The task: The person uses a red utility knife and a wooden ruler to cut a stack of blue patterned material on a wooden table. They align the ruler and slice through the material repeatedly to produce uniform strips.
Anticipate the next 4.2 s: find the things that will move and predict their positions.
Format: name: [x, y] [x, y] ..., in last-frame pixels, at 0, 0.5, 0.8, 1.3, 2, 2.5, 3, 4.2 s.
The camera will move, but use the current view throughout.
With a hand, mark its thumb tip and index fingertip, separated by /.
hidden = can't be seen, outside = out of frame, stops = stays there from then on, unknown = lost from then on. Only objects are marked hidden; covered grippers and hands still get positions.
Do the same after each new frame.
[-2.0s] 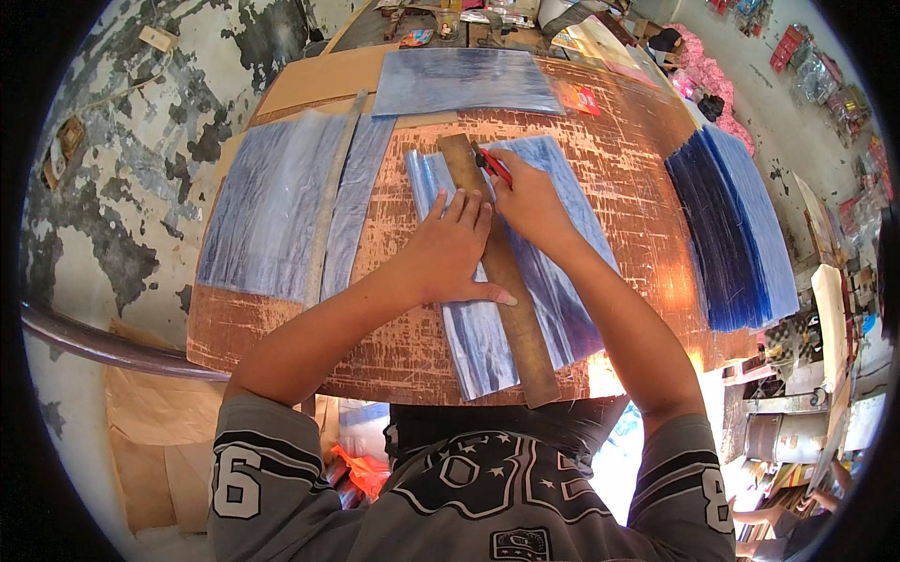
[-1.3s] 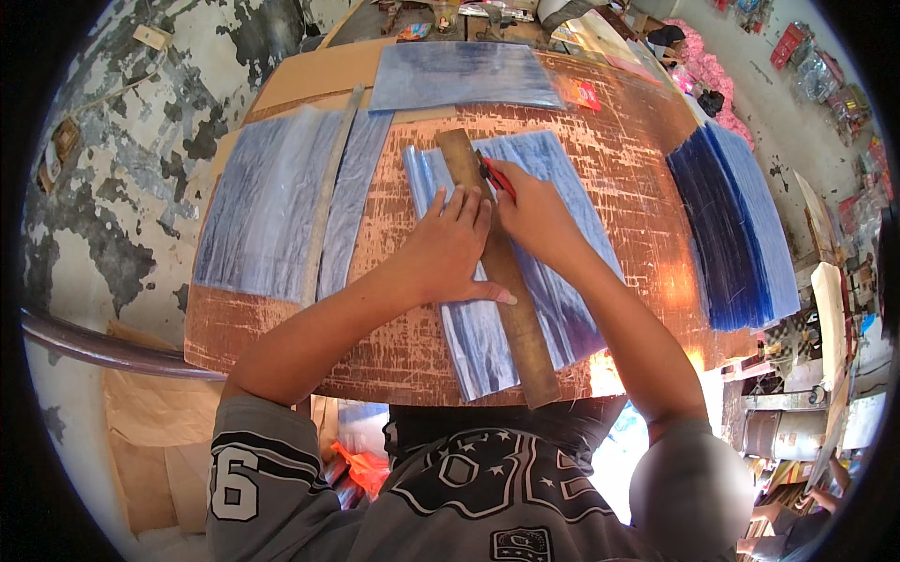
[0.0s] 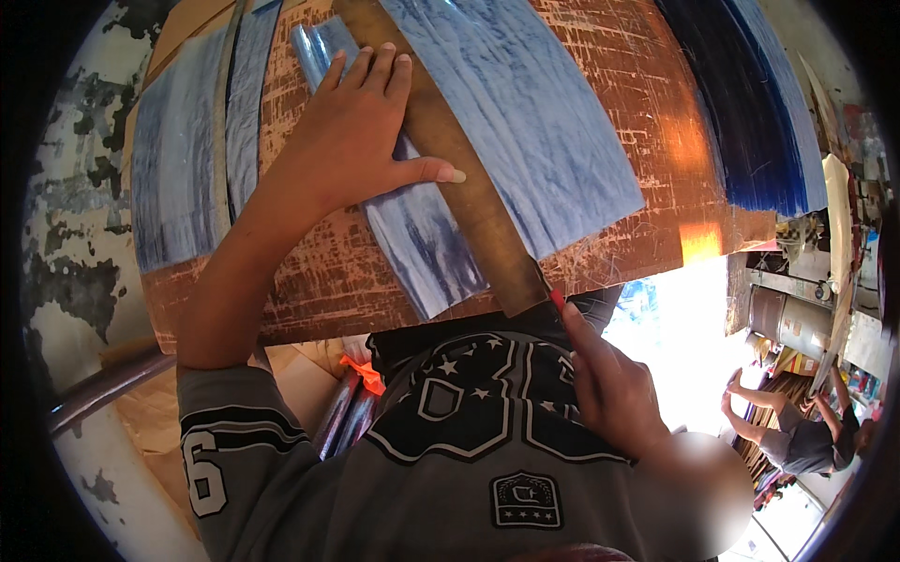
red utility knife: [561, 303] [660, 230] [581, 41] outside outside outside [421, 4] [486, 92]
wooden ruler: [450, 152] [445, 144] [447, 138] stops
left hand: [446, 177]/[398, 52] [451, 182]/[396, 59] [454, 178]/[399, 58] [448, 187]/[397, 67] [431, 187]/[394, 84] [436, 192]/[398, 90] [439, 189]/[398, 95] [435, 186]/[400, 70]
right hand: [580, 364]/[574, 303] [660, 276]/[680, 212] [593, 87]/[584, 30] outside outside outside [411, 9]/outside [476, 101]/[473, 78]

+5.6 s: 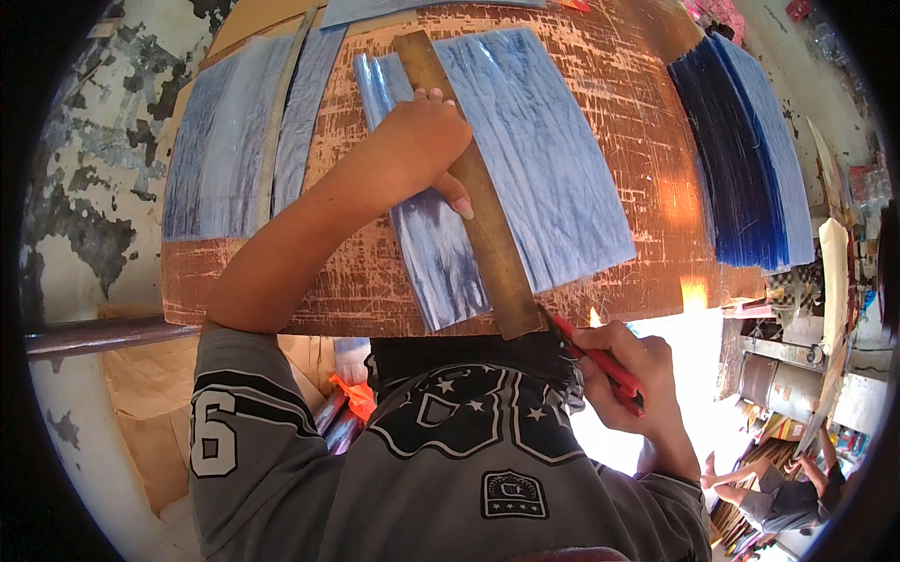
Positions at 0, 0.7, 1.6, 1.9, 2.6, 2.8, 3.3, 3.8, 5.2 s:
red utility knife: [598, 360] [530, 65] [470, 52] [483, 77] [541, 222] [557, 274] [577, 343] [634, 341] [520, 186]
left hand: [454, 219]/[433, 123] [456, 216]/[437, 143] [460, 218]/[437, 150] [457, 217]/[438, 141] [455, 216]/[431, 124] [454, 218]/[434, 122] [453, 218]/[436, 111] [453, 217]/[434, 111] [527, 78]/[536, 56]
right hand: [590, 363]/[585, 340] [522, 62]/[504, 53] [462, 61]/[451, 47] [475, 86]/[464, 67] [539, 240]/[527, 200] [555, 295]/[546, 252] [579, 370]/[568, 325] [637, 365]/[627, 325] [514, 203]/[508, 166]

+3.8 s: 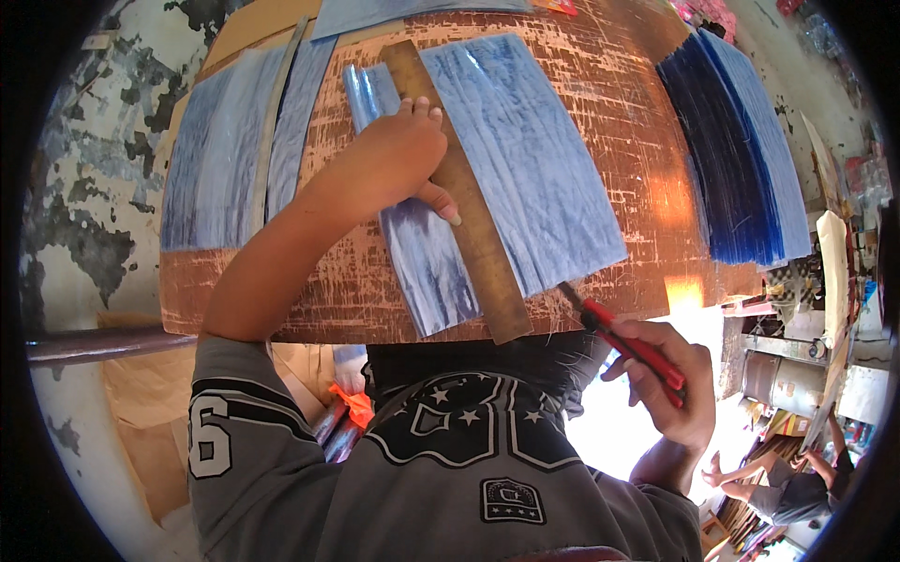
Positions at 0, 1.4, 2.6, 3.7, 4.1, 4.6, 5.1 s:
red utility knife: [627, 343] [508, 190] [591, 368] [527, 210] [553, 313] [608, 343] [525, 184]
left hand: [444, 223]/[424, 119] [516, 83]/[525, 61] [509, 74]/[522, 55] stops
right hand: [631, 367]/[620, 327] [502, 207]/[496, 171] [594, 384]/[582, 347] [522, 225]/[511, 190] [554, 341]/[544, 298] [610, 356]/[597, 327] [518, 191]/[513, 166]

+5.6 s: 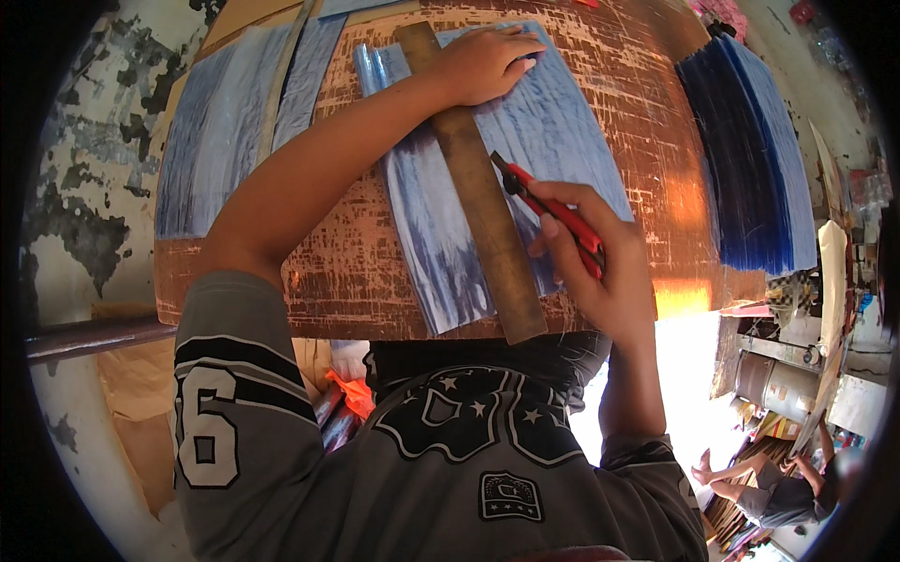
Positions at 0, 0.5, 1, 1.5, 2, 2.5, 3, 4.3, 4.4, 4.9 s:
red utility knife: [553, 215] [579, 346] [607, 282] [651, 264] [739, 276] [718, 243] [706, 223] [696, 230] stops
wooden ruler: [472, 180] [472, 180] [472, 180] [472, 180] [472, 180] [464, 193] [443, 191] [443, 180] stops
left hand: [525, 63]/[541, 45] [522, 61]/[538, 45] [523, 60]/[539, 43] [523, 61]/[538, 44] [511, 172]/[527, 151] [467, 246]/[489, 208] [463, 242]/[468, 200] unknown
right hand: [548, 228]/[539, 194] [590, 378]/[578, 342] [607, 295]/[602, 262] [685, 274]/[664, 243] [745, 311]/[749, 272] [730, 272]/[725, 235] [717, 250]/[714, 221] [702, 250]/[700, 221] stops

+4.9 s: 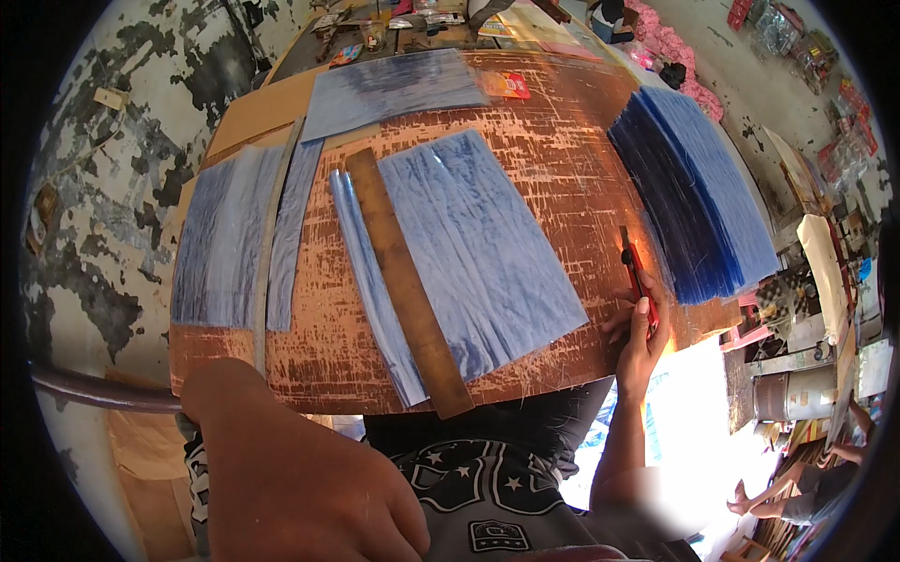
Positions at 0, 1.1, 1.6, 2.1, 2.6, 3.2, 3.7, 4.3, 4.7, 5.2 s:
red utility knife: [638, 280] [635, 281] [640, 279] [640, 282] [641, 281] [613, 294] [460, 405] [335, 515] [382, 488] [358, 509]
left hand: outside outside/[354, 548] [379, 561]/[454, 539] [432, 513]/[502, 512] [436, 468]/[456, 440] [458, 461]/[486, 441] [520, 432]/[533, 408] [564, 447]/[578, 424] [577, 456]/[592, 435] [581, 467]/[597, 445]
right hand: [645, 299]/[643, 273] [639, 299]/[640, 274] [648, 300]/[649, 273] [651, 303]/[649, 277] [656, 307]/[652, 282] [619, 359]/[625, 302] [465, 444]/[461, 445] [393, 522]/[357, 555] [437, 494]/[407, 526] [418, 506]/[385, 539]

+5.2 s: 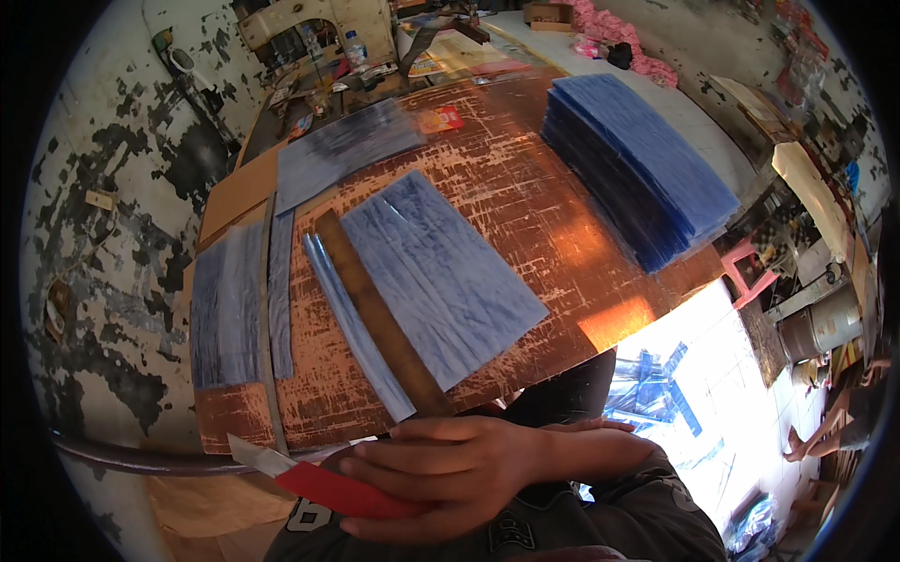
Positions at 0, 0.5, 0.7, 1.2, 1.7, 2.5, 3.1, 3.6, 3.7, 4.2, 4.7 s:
red utility knife: [332, 488] [438, 335] [523, 287] [559, 306] [530, 340] [482, 349] [481, 353] [477, 357] [478, 358] [482, 365] [483, 370]
left hand: [582, 453]/[598, 430] [555, 485]/[582, 456] [499, 527]/[547, 502] [333, 287]/[350, 262] [420, 230]/[423, 197] [424, 224]/[423, 193] stops
right hand: [388, 490]/[350, 510] [460, 389]/[435, 353] [522, 330]/[522, 287] [584, 295]/[578, 282] [528, 331]/[534, 320] [464, 341]/[463, 330] [462, 347]/[461, 335] [461, 351]/[456, 339] [462, 353]/[456, 341] [468, 360]/[459, 349] [472, 366]/[461, 353]

